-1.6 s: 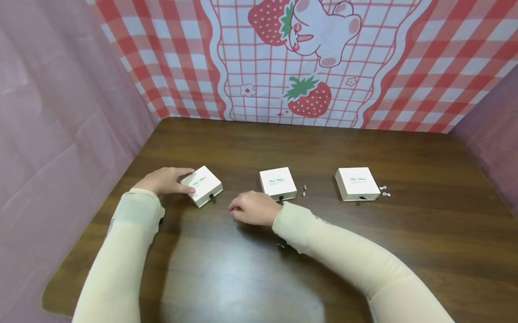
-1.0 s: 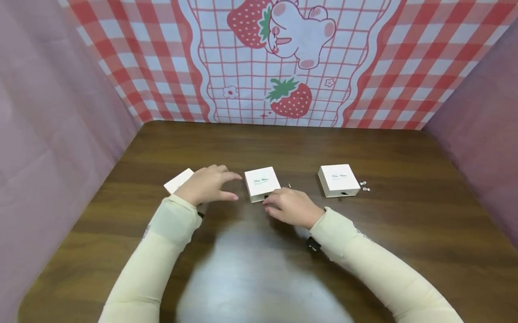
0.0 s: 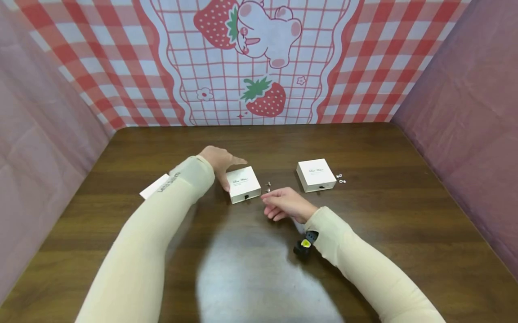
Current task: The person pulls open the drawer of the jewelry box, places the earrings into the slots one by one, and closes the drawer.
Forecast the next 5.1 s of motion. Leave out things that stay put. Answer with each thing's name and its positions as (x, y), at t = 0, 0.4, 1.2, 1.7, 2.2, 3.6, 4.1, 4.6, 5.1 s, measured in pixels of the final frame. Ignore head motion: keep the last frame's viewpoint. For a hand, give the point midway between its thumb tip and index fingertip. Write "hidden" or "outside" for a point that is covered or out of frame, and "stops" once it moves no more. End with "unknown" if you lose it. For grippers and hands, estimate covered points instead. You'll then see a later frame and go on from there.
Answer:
right hand: (267, 200) (253, 204) (250, 202) (248, 201) (249, 202) (251, 203) (253, 206) (256, 208) (259, 212)

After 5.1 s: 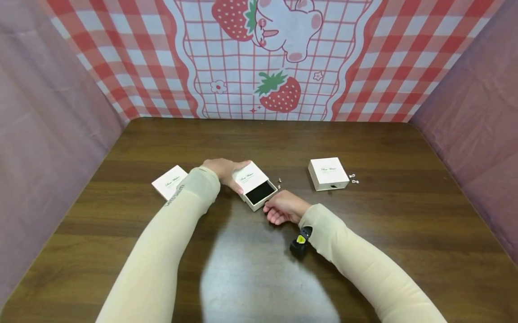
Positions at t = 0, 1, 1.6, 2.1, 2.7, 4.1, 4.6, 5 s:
right hand: (270, 209) (274, 215) (275, 215) (277, 216) (286, 186) (281, 190) stops

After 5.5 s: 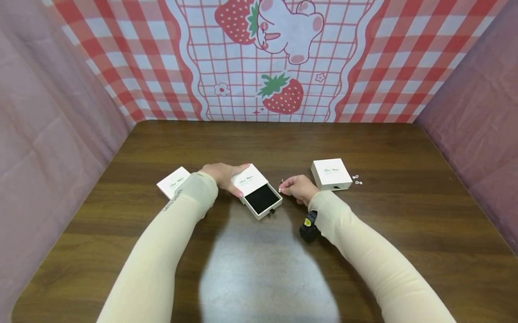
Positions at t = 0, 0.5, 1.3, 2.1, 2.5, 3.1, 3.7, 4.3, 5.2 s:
small silver flower earring: (280, 190) (283, 189) (285, 192) (273, 193) (271, 197) (268, 199) (266, 201) stops
right hand: (285, 191) (287, 190) (289, 192) (279, 192) (276, 197) (275, 198) (272, 200) (270, 199) (285, 179)

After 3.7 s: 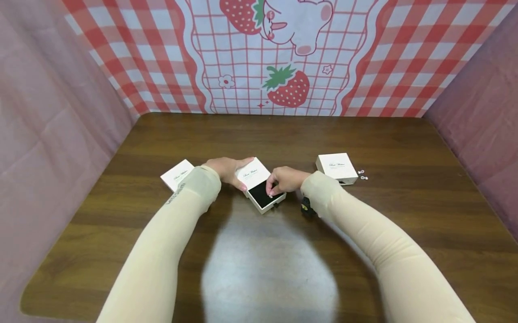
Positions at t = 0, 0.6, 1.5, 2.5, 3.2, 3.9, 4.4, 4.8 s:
right hand: (276, 195) (274, 194) (290, 174) (290, 177) (290, 178) (294, 181) stops

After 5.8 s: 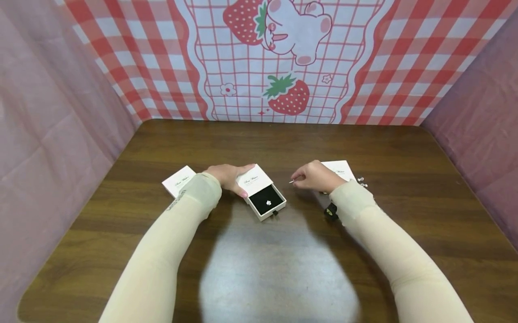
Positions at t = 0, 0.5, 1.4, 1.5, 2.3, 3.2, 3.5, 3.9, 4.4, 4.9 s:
small silver flower earring: (291, 182) (292, 185) (289, 185) (287, 185) (274, 187) (270, 188) (270, 189) (270, 190) (268, 191) (266, 194)
right hand: (297, 182) (299, 184) (296, 184) (293, 184) (287, 188) (276, 188) (276, 190) (277, 192) stops

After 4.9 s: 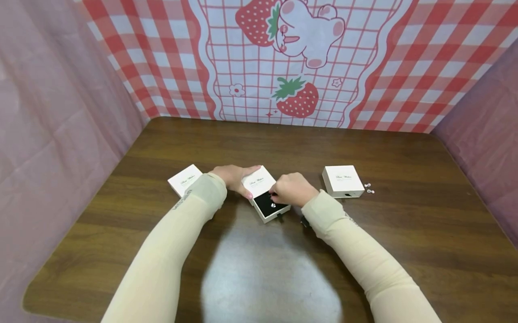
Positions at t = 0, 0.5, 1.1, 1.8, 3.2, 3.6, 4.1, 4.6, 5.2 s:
right hand: (280, 197) (280, 194) (278, 194) (277, 194) (281, 195) (290, 211) (293, 223) (286, 220) (283, 219)

